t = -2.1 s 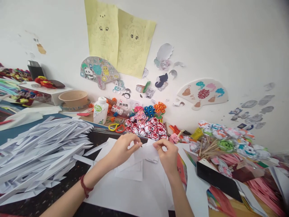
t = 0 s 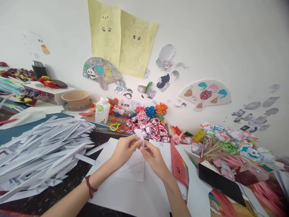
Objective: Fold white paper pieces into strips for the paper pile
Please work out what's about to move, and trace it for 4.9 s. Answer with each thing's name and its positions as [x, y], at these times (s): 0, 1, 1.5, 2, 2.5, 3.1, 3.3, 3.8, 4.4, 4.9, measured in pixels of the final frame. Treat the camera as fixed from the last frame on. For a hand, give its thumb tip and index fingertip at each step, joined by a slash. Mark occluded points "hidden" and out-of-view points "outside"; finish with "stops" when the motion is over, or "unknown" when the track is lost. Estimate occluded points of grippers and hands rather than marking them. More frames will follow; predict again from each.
white paper piece: [140, 140] [141, 148] [136, 164] [136, 169] [139, 166] [147, 155] [150, 152] [151, 148] [154, 145] [153, 138]
small white paper rectangle: hidden hidden hidden hidden hidden [136, 152] [137, 153] [138, 147] [137, 143] [138, 138]
left hand: [142, 141]/[141, 145] [134, 142]/[138, 134] [138, 144]/[143, 142] [142, 149]/[142, 152] [143, 146]/[143, 148] [140, 142]/[136, 146] [139, 139]/[138, 143] [140, 141]/[139, 145] [138, 138]/[138, 138] [140, 141]/[137, 147]
right hand: [143, 147]/[138, 138] [146, 145]/[142, 138] [145, 150]/[142, 148] [144, 151]/[141, 154] [146, 148]/[143, 151] [152, 145]/[150, 148] [151, 146]/[147, 142] [152, 144]/[148, 141] [154, 142]/[150, 140] [152, 144]/[149, 144]

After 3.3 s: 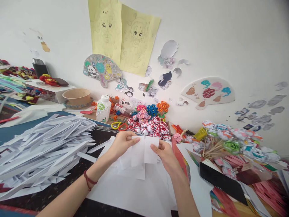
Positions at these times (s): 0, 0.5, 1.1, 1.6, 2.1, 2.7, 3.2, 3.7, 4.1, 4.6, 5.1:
white paper piece: [151, 150] [152, 146] [155, 144] [154, 136] [153, 136] [151, 141] [150, 138] [153, 148] [153, 148] hidden hidden
small white paper rectangle: [138, 151] [139, 145] [138, 142] [139, 136] [140, 135] [142, 141] [149, 139] [153, 148] [153, 148] hidden hidden
white paper piece: hidden hidden hidden hidden hidden [134, 158] [134, 158] [134, 158] [137, 154] [143, 149] [145, 148]
left hand: [141, 138]/[139, 141] [142, 140]/[140, 143] [140, 136]/[139, 137] [141, 140]/[139, 145] [140, 138]/[139, 140] [141, 145]/[141, 139] [142, 145]/[140, 144] [138, 163]/[138, 150] [134, 144]/[137, 145] [139, 141]/[142, 137] [144, 143]/[147, 140]
right hand: [152, 144]/[149, 141] [153, 143]/[149, 140] [156, 141]/[152, 139] [153, 143]/[150, 142] [152, 141]/[148, 144] [150, 144]/[150, 155] [154, 142]/[155, 153] [163, 145]/[164, 156] [158, 140]/[154, 148] [147, 142]/[145, 149] [147, 143]/[146, 148]

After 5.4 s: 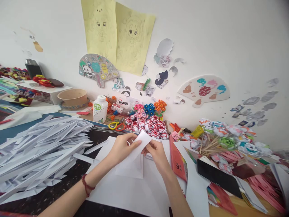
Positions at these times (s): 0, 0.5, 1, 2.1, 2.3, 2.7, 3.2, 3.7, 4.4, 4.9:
white paper piece: [140, 145] [138, 144] [135, 151] [137, 152] [140, 163] [151, 151] [140, 161] [152, 149] [142, 145] [141, 161]
left hand: [141, 141]/[140, 142] [141, 140]/[140, 141] [140, 138]/[140, 142] [139, 141]/[134, 149] [142, 147]/[137, 156] [143, 147]/[140, 157] [144, 146]/[142, 154] [142, 150]/[141, 156] [138, 138]/[137, 143] [139, 147]/[136, 151]
right hand: [145, 141]/[141, 144] [147, 141]/[145, 149] [146, 142]/[145, 151] [147, 142]/[147, 150] [145, 144]/[143, 147] [159, 138]/[158, 140] [147, 143]/[146, 149] [164, 140]/[162, 145] [153, 140]/[154, 145] [142, 151]/[140, 153]

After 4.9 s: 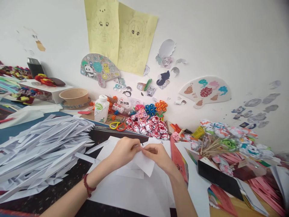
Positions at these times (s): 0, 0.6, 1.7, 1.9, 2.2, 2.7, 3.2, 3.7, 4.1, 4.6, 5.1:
white paper piece: [144, 162] [141, 154] [140, 160] [143, 155] [150, 148] [146, 148] [145, 142] [147, 143] [143, 141] [144, 156] [140, 147]
left hand: [141, 147]/[138, 151] [139, 141]/[135, 147] [142, 146]/[141, 152] [141, 147]/[140, 153] [136, 145]/[135, 151] [144, 141]/[143, 145] [145, 142]/[145, 144] [149, 151]/[152, 139] [141, 138]/[145, 136] [146, 147]/[146, 149] [140, 139]/[143, 135]
right hand: [144, 151]/[142, 153] [152, 153]/[149, 156] [147, 143]/[147, 153] [151, 142]/[148, 149] [163, 138]/[161, 146] [152, 140]/[150, 145] [150, 142]/[146, 141] [149, 144]/[148, 146] [152, 142]/[152, 145] [151, 144]/[149, 147] [148, 141]/[147, 135]

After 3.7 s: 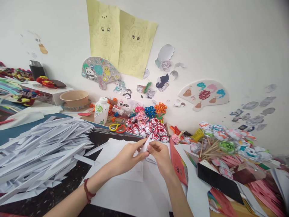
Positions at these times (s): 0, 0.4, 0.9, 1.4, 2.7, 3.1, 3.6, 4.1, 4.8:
white paper piece: [146, 145] [143, 143] [143, 158] [139, 149] [140, 165] [139, 168] [139, 170] [138, 165] [140, 159]
left hand: [148, 153]/[151, 140] [140, 140]/[144, 138] [145, 149]/[145, 151] [139, 141]/[142, 137] [141, 147]/[143, 150] [142, 146]/[143, 149] [142, 146]/[142, 149] [143, 144]/[142, 147] [141, 141]/[139, 146]
right hand: [148, 146]/[147, 148] [151, 144]/[151, 147] [150, 146]/[148, 149] [147, 143]/[147, 137] [145, 148]/[142, 152] [145, 147]/[142, 151] [145, 147]/[142, 150] [147, 146]/[145, 148] [151, 144]/[150, 149]

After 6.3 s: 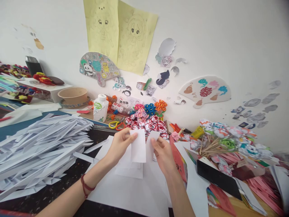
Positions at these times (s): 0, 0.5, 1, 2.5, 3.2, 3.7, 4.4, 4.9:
white paper piece: [151, 146] [154, 142] [152, 141] [153, 136] [146, 141] [144, 135] [145, 144] [147, 158]
small white paper rectangle: [138, 146] [139, 141] [138, 140] [140, 133] [140, 142] [137, 139] [138, 141] [134, 156]
left hand: [138, 133]/[137, 137] [140, 135]/[143, 133] [139, 134]/[141, 132] [138, 140]/[137, 124] [139, 139]/[141, 141] [143, 152]/[148, 146] [140, 145]/[147, 138] [144, 142]/[144, 145]
right hand: [153, 139]/[149, 135] [154, 138]/[151, 135] [152, 141]/[150, 134] [152, 141]/[153, 133] [148, 145]/[151, 133] [154, 140]/[152, 136] [155, 141]/[151, 137] [149, 143]/[147, 144]

